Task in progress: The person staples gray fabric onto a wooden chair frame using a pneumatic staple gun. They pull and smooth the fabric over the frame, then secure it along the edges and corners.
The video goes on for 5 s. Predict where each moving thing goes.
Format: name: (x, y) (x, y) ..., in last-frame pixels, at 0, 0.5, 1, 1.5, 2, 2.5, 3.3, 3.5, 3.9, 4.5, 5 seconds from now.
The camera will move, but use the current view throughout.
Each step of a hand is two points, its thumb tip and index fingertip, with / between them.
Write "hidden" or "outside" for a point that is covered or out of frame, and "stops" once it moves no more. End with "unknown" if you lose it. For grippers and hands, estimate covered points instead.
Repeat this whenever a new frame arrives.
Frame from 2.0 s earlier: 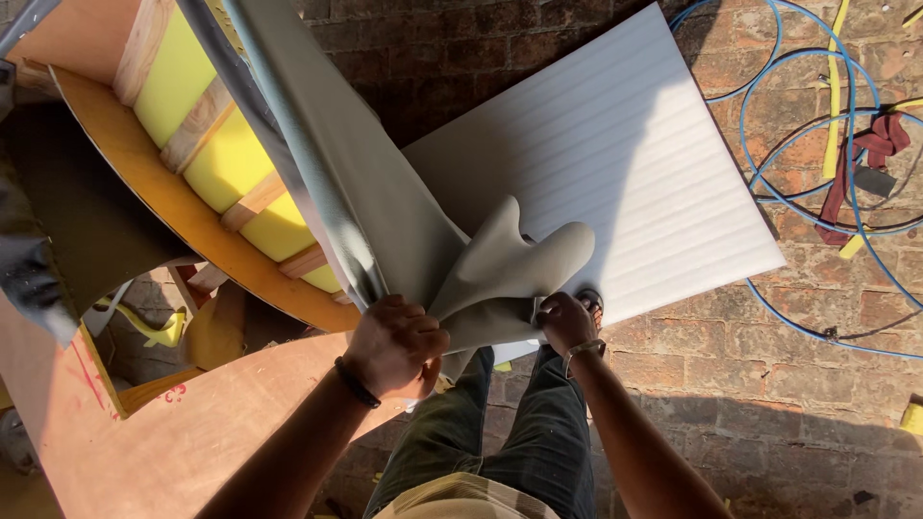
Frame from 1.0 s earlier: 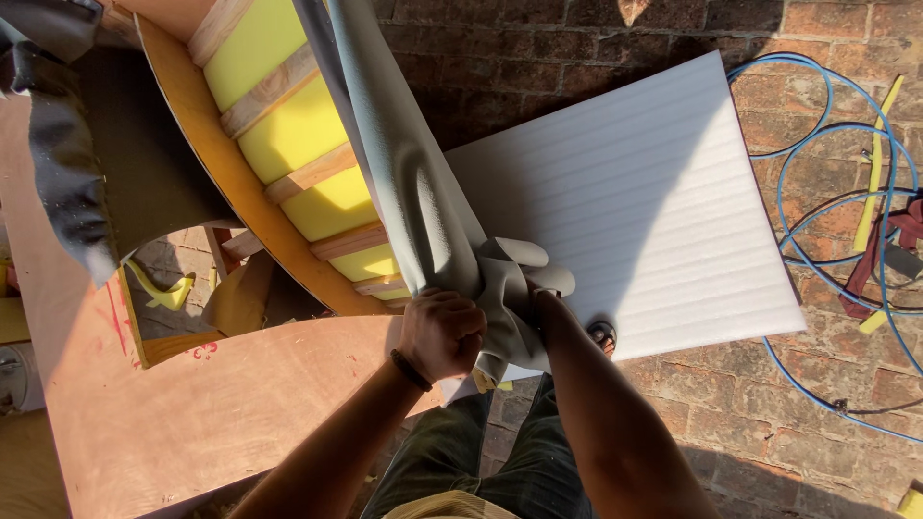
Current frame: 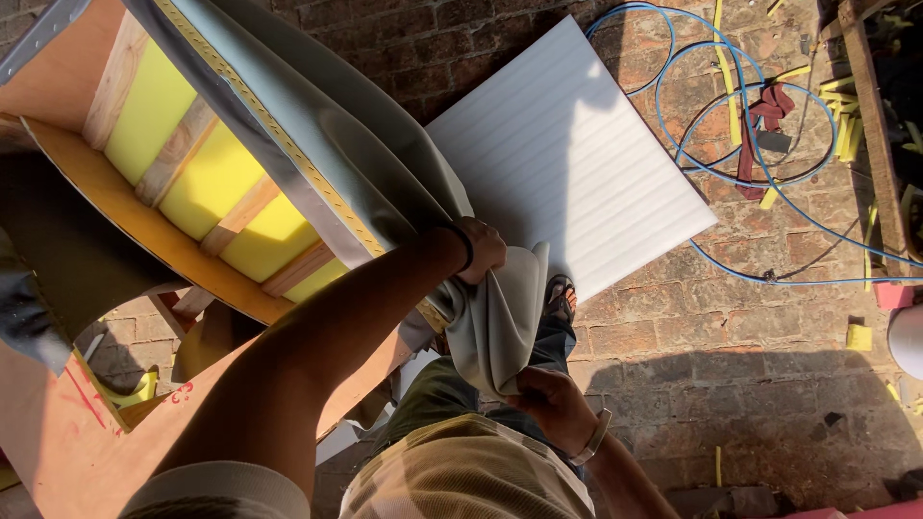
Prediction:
large gray upholstery fabric cover: (397, 180) (365, 188) (345, 209) (288, 221) (301, 224) (309, 253) (291, 233) (283, 237) (279, 227) (282, 229) (288, 227)
left hand: (473, 276)/(484, 274) (384, 362)/(394, 343) (367, 355)/(401, 344) (79, 415)/(67, 385) (179, 395)/(168, 365) (384, 351)/(401, 300) (400, 319)/(398, 322) (332, 389)/(327, 392) (353, 380)/(370, 358) (369, 348)/(361, 350) (409, 319)/(405, 320)
right hand: (506, 403)/(519, 404) (441, 241)/(442, 242) (251, 491)/(309, 463) (372, 320)/(364, 279) (436, 281)/(442, 275) (454, 412)/(481, 371) (433, 363)/(438, 356) (386, 411)/(393, 410) (390, 408)/(408, 371) (396, 375)/(405, 367) (442, 347)/(439, 341)

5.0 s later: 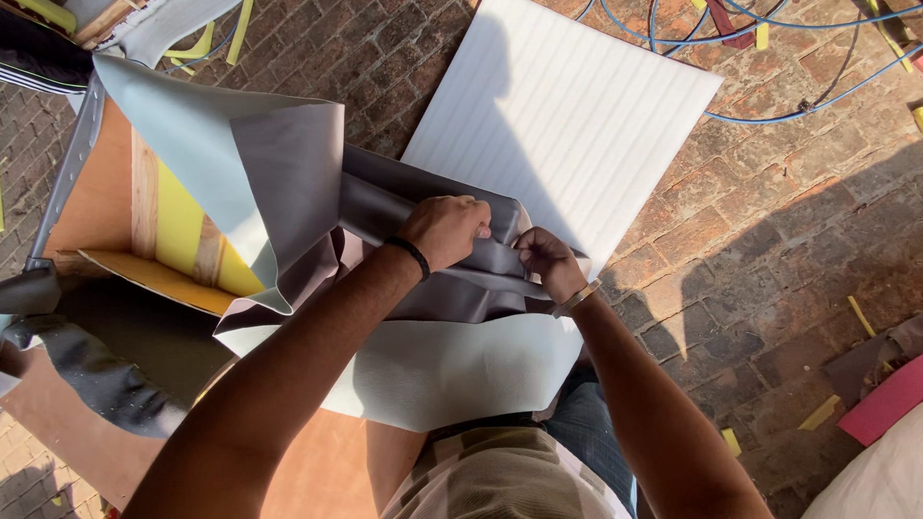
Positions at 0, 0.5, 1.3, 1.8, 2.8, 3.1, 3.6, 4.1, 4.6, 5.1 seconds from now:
large gray upholstery fabric cover: (332, 238) (326, 237) (327, 235) (335, 247) (389, 259) stops
blue air hose: (707, 32) (707, 32) (707, 32) (707, 32) (707, 32) (707, 32) (707, 32) (707, 32) (707, 32) outside
left hand: (478, 225)/(474, 229) (507, 279)/(462, 274) (503, 268)/(477, 274) (503, 274)/(491, 252) (536, 204)/(537, 192) (754, 66)/(762, 61) outside outside outside outside
right hand: (520, 257)/(515, 253) (490, 295)/(502, 282) (497, 332)/(513, 283) (523, 337)/(528, 314) (681, 226)/(687, 201) (843, 123)/(839, 99) outside outside outside outside

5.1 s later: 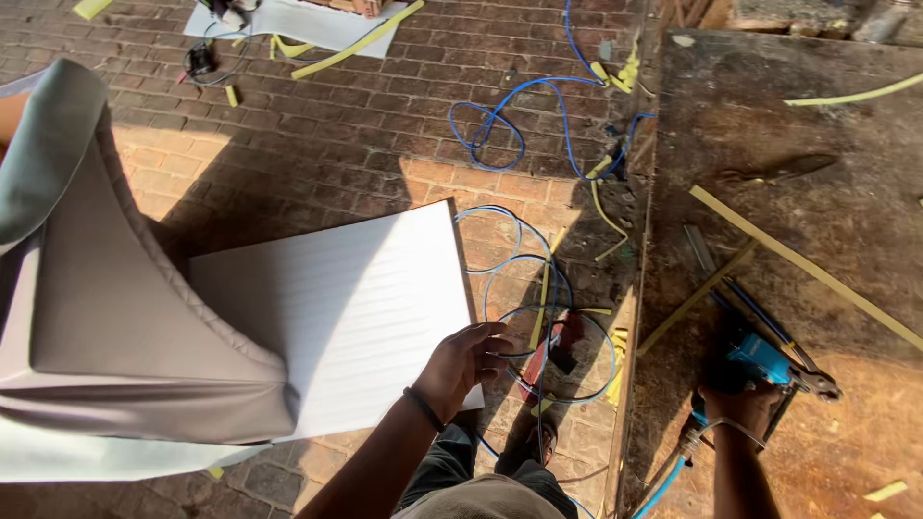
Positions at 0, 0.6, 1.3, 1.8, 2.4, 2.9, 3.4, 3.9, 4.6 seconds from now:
blue pneumatic staple gun: (753, 368) (451, 326) (173, 316) (141, 101) (33, 20) outside outside outside outside
blue air hose: (541, 317) (425, 352) (244, 392) (221, 167) outside outside outside outside outside
left hand: (485, 327)/(505, 330) (251, 430)/(273, 410) (79, 422)/(91, 412) (88, 204)/(96, 198) (78, 54)/(85, 47) (23, 49)/(31, 54) outside outside outside
right hand: (702, 383)/(771, 384) (443, 357)/(455, 340) (175, 352)/(184, 333) (147, 129)/(153, 118) (68, 21)/outside outside outside outside outside

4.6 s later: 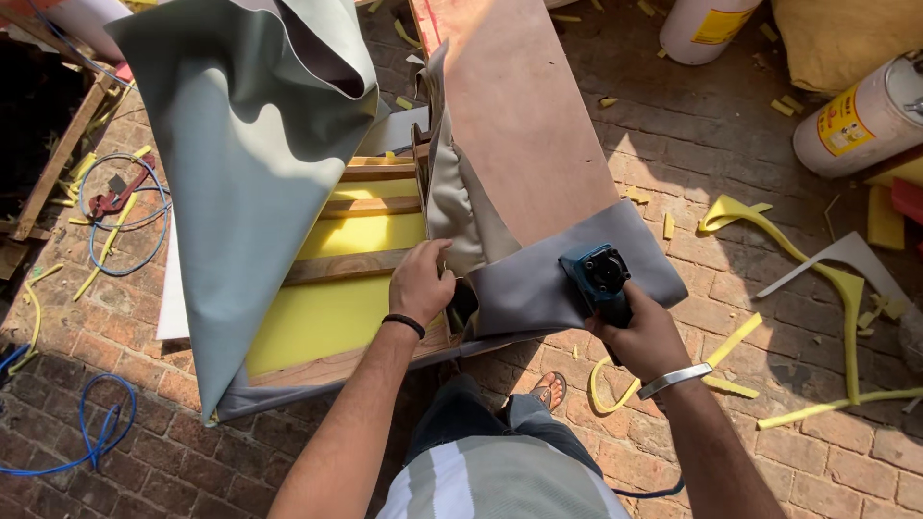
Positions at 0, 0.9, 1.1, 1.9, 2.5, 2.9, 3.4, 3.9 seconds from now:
dark gray fabric side piece: (526, 274) (535, 315) (538, 318) (563, 309) (599, 274) (594, 268) (595, 279) (610, 306)
blue pneumatic staple gun: (598, 281) (563, 207) (565, 200) (540, 202) (459, 262) (448, 267) (453, 229) (453, 83)
blue air hose: (656, 492) (672, 343) (679, 326) (720, 270) (620, 173) (607, 177) (645, 207) (646, 151)
left hand: (446, 271)/(447, 245) (500, 284)/(504, 277) (480, 294)/(478, 291) (487, 304)/(484, 299) (488, 304)/(487, 305) (488, 305)/(485, 299) (493, 311)/(487, 315) (476, 161)/(469, 179)
right hand: (586, 325)/(600, 294) (560, 239)/(561, 205) (564, 237)/(561, 208) (547, 233)/(553, 210) (475, 270)/(487, 252) (467, 275)/(476, 259) (468, 242)/(482, 224) (472, 113)/(494, 90)

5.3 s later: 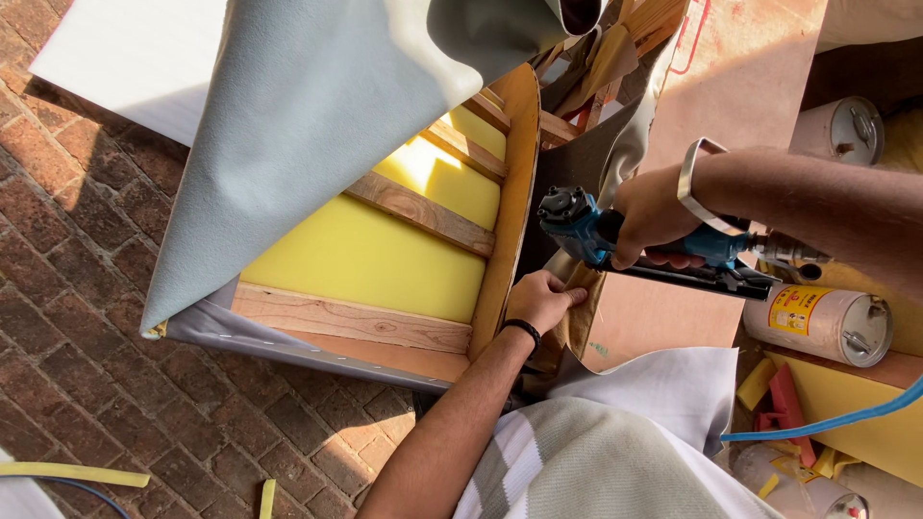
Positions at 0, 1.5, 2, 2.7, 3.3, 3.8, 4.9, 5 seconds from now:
dark gray fabric side piece: (627, 382) (630, 375) (597, 239) (589, 267) (659, 389) (682, 410) (705, 436) (713, 454)
blue pneumatic staple gun: (606, 234) (734, 190) (750, 170) (750, 165) (738, 175) (713, 193) (720, 424) (724, 423)
blue air hose: (851, 418) (789, 377) (855, 335) (854, 356) (756, 382) (736, 375) outside outside
left hand: (585, 294)/(561, 297) (650, 192)/(624, 146) (659, 142)/(623, 117) (614, 120)/(589, 123) (618, 344)/(599, 320) (621, 393)/(613, 367) (763, 419)/(773, 420) (760, 430)/(777, 435)
right hand: (623, 261)/(656, 258) (711, 213)/(728, 228) (726, 203)/(752, 220) (727, 199)/(752, 220) (711, 210)/(718, 216) (686, 206)/(698, 214) (689, 433)/(705, 425) (694, 431)/(709, 420)

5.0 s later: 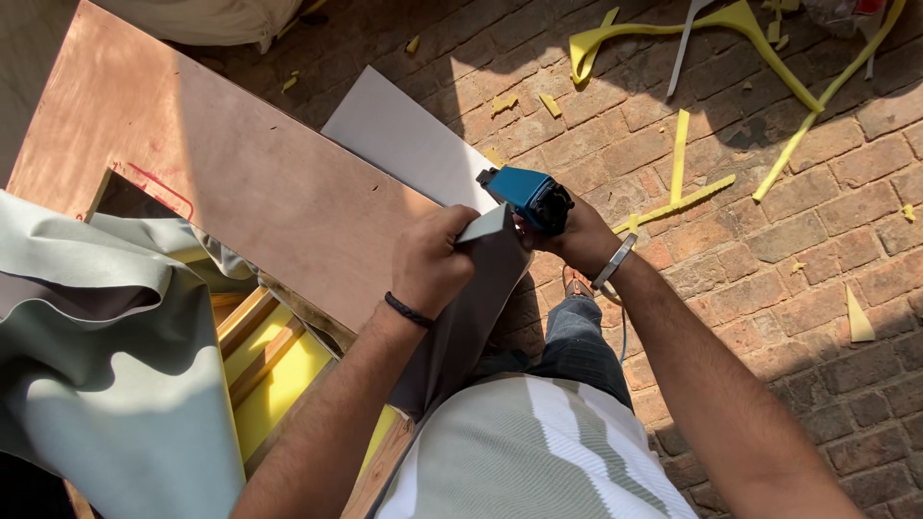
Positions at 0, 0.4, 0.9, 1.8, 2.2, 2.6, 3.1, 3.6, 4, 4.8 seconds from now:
dark gray fabric side piece: (469, 303) (449, 290) (440, 292) (433, 309) (430, 306) (449, 296) (447, 264) (452, 275) (451, 271) (445, 277)
blue pneumatic staple gun: (529, 199) (513, 186) (540, 243) (457, 208) (452, 205) (426, 250) (383, 325) (483, 348) (510, 386) (560, 322)
blue air hose: (625, 339) (608, 340) (625, 370) (620, 367) (612, 358) (589, 375) (558, 432) (630, 467) (606, 510) (660, 470)
left hand: (470, 233)/(476, 219) (436, 215)/(446, 203) (427, 192)/(435, 189) (392, 286)/(384, 292) (375, 317)/(363, 336) (363, 306)/(369, 313) (352, 304)/(365, 307) (352, 303)/(364, 307) (351, 302)/(362, 309) (343, 314)/(337, 320)
right hand: (525, 239)/(524, 214) (499, 232)/(520, 193) (540, 286)/(556, 236) (459, 244)/(477, 236) (459, 241)/(475, 232) (441, 282)/(451, 276) (403, 357)/(414, 334) (495, 392)/(517, 379) (512, 423)/(530, 413) (552, 362)/(577, 364)

